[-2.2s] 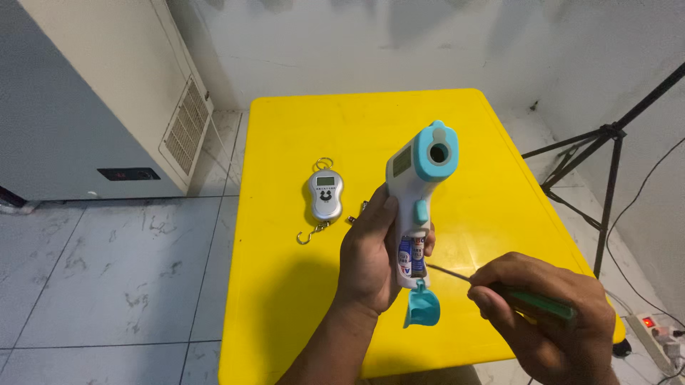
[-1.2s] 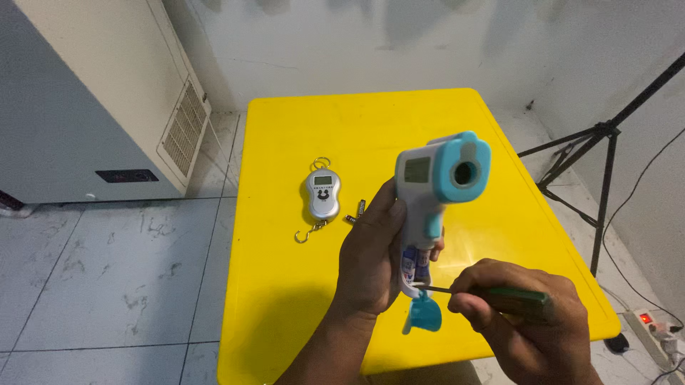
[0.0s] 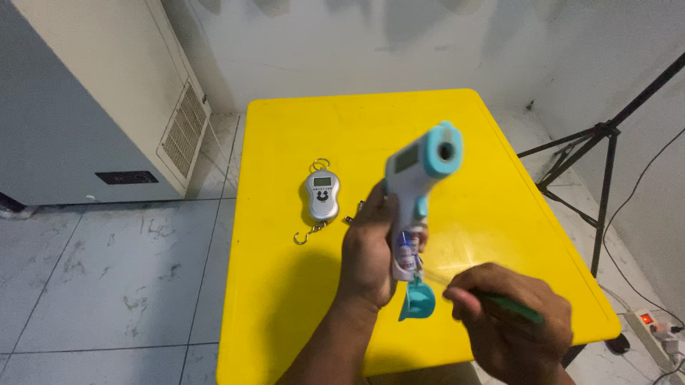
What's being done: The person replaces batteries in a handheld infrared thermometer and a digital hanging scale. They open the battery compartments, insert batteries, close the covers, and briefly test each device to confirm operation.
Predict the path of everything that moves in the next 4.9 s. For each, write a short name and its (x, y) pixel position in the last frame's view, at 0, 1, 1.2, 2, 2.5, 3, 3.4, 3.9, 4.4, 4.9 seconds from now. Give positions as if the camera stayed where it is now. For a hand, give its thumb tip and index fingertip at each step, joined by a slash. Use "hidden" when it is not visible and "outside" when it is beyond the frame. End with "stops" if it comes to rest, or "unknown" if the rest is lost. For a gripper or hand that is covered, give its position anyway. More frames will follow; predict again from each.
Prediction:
white and teal infrared thermometer: (415, 198) (369, 186) (368, 185) (387, 183) (335, 179) (349, 184) (364, 184) (373, 183) (338, 188) (345, 189)
green-handled screwdriver: (487, 299) (437, 176) (431, 184) stops
blue and white AA battery: (405, 252) (374, 228) (373, 231) (389, 230) (416, 201) (401, 198) stops
blue and white AA battery: (415, 251) (385, 226) (383, 228) (366, 221) (356, 217) (368, 221) (377, 224) (377, 225) (429, 198) (417, 193)
left hand: (387, 194)/(409, 184) (350, 188)/(369, 178) (349, 188)/(367, 177) (366, 190)/(368, 162) (317, 186)/(328, 169) (328, 187)/(342, 171) (345, 193)/(349, 171) (353, 191)/(357, 166) (319, 193)/(333, 181) (327, 193)/(340, 182)
right hand: (449, 283)/(457, 282) (427, 189)/(437, 180) (425, 190)/(439, 176) (391, 241)/(409, 239) (410, 210)/(421, 205) (418, 189)/(434, 180) (393, 223)/(410, 224) (377, 235)/(389, 232) (431, 207)/(427, 205) (418, 201)/(427, 197)

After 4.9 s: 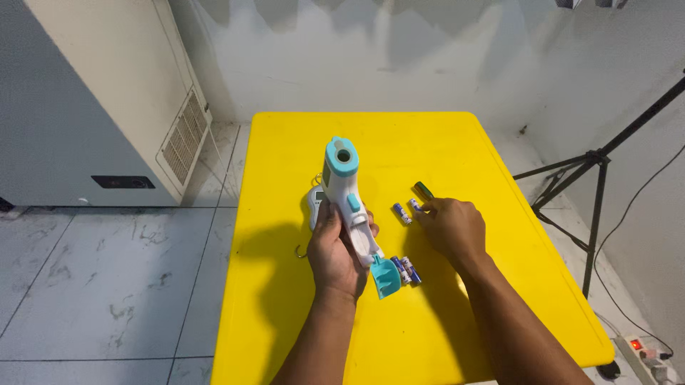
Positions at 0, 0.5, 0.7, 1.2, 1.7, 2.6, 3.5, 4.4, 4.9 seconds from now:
white and teal infrared thermometer: (348, 201) (358, 203) (362, 204) (362, 202) (378, 202) (377, 201) (393, 208) (387, 206) (346, 196)
blue and white AA battery: (400, 271) (400, 271) (399, 266) (433, 221) (388, 248) (386, 245) (390, 250) (388, 246) (356, 238)
left hand: (330, 204)/(343, 194) (337, 201)/(362, 194) (342, 200)/(365, 194) (344, 205)/(361, 194) (360, 206)/(372, 183) (358, 204)/(368, 182) (368, 207)/(385, 188) (366, 208)/(375, 186) (328, 199)/(341, 188)
right hand: (416, 215)/(425, 212) (408, 289)/(391, 243) (402, 283)/(385, 251) (466, 227)/(438, 213) (403, 264)/(393, 246) (404, 264)/(402, 254) (404, 263)/(401, 255) (385, 252)/(394, 247) (412, 266)/(420, 251)

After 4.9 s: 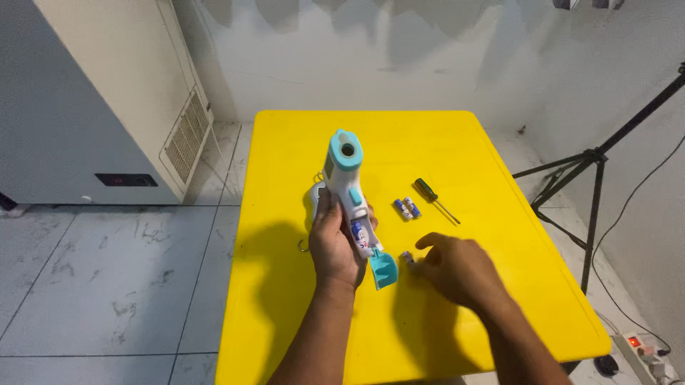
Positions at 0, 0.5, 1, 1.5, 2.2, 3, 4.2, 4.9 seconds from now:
white and teal infrared thermometer: (350, 195) (370, 196) (374, 198) (366, 201) (372, 197) (384, 202) stops
blue and white AA battery: (360, 235) (379, 246) (381, 253) (380, 251) (383, 249) (385, 246) (382, 246) hidden
blue and white AA battery: (410, 261) (430, 230) (423, 241) (408, 267) (424, 240) (396, 245) (393, 244) hidden
left hand: (332, 197)/(345, 187) (381, 238)/(372, 186) (380, 240)/(376, 190) (368, 237)/(375, 198) (384, 233)/(376, 189) (370, 205)/(381, 190) (349, 203)/(382, 195) (396, 228)/(379, 193)
right hand: (415, 264)/(423, 249) (430, 239)/(429, 217) (428, 247)/(421, 225) (420, 263)/(389, 235) (432, 244)/(432, 225) (400, 243)/(401, 232) (407, 283)/(416, 247) (412, 259)/(423, 215)

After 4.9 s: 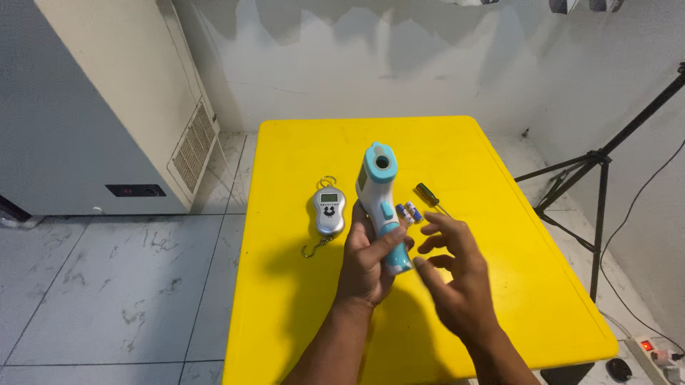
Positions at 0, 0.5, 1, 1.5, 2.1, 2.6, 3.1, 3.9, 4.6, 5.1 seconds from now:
white and teal infrared thermometer: (381, 206) (392, 197) (416, 186) (423, 184) (421, 185) (420, 186) (422, 186) (427, 184) (411, 162) (410, 164)
left hand: (398, 232)/(381, 198) (365, 222)/(370, 180) (368, 223)/(363, 198) (364, 222)/(364, 200) (364, 222)/(362, 199) (363, 220)/(362, 199) (364, 221)/(362, 200) (364, 222)/(361, 199) (351, 220)/(348, 201) (338, 217)/(335, 205)
right hand: (415, 262)/(424, 219) (384, 249)/(404, 195) (394, 212)/(398, 208) (397, 209)/(403, 210) (397, 211)/(406, 208) (399, 213)/(407, 209) (397, 212)/(408, 208) (412, 206)/(412, 206) (420, 186)/(422, 162) (420, 178)/(420, 144)

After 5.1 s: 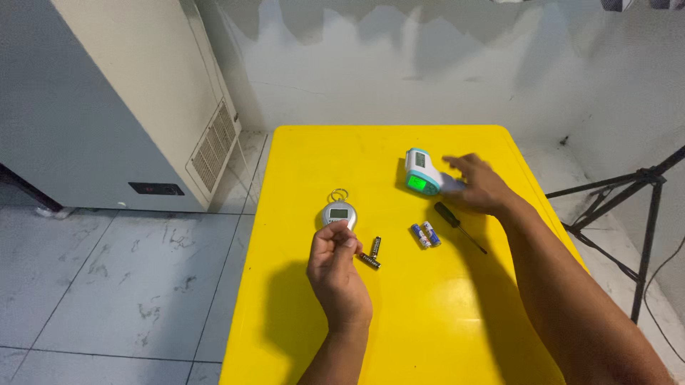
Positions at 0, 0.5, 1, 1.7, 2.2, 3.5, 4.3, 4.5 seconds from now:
silver digital hanging scale: (339, 219) (345, 226) (344, 224) (324, 231) (342, 241) (306, 239) (328, 250) (329, 250)
silver scale battery cover: hidden hidden hidden (323, 227) (345, 237) hidden (378, 324) (378, 324)
red AAA battery: hidden hidden hidden hidden hidden (292, 243) (314, 254) (314, 254)
left hand: (348, 241)/(346, 227) (335, 219)/(327, 205) (365, 238)/(317, 206) (292, 229)/(322, 206) (298, 238)/(332, 219) (254, 233)/(296, 211) (274, 240)/(319, 221) (274, 240)/(319, 221)
right hand: (443, 194)/(444, 156) (396, 250)/(392, 243) (391, 257)/(373, 238) (357, 288)/(351, 267) (360, 269)/(364, 249) (398, 277)/(393, 270) (396, 333)/(380, 303) (394, 341)/(380, 304)

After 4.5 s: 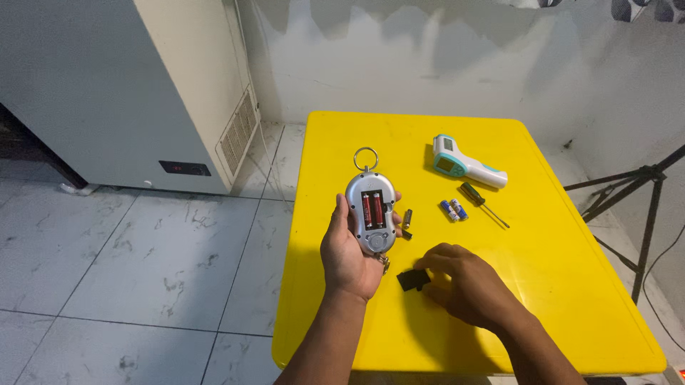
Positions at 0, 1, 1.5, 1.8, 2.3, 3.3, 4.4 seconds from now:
silver digital hanging scale: (372, 213) (379, 222) (396, 225) (399, 227) (391, 227) (370, 224) (352, 220)
silver scale battery cover: (413, 279) (453, 217) hidden hidden hidden (423, 280) (423, 280)
red AAA battery: (367, 211) (375, 218) (393, 222) (397, 223) (390, 224) (376, 231) (446, 263)
left hand: (334, 197)/(372, 183) (343, 204)/(380, 195) (359, 210)/(394, 201) (365, 212)/(396, 205) (358, 216)/(391, 205) (338, 215)/(370, 202) (320, 210)/(348, 197)
right hand: (428, 293)/(414, 263) (461, 223)/(450, 213) (411, 250)/(407, 236) (414, 246)/(409, 236) (405, 245)/(405, 243) (408, 252)/(415, 231) (443, 270)/(449, 262)

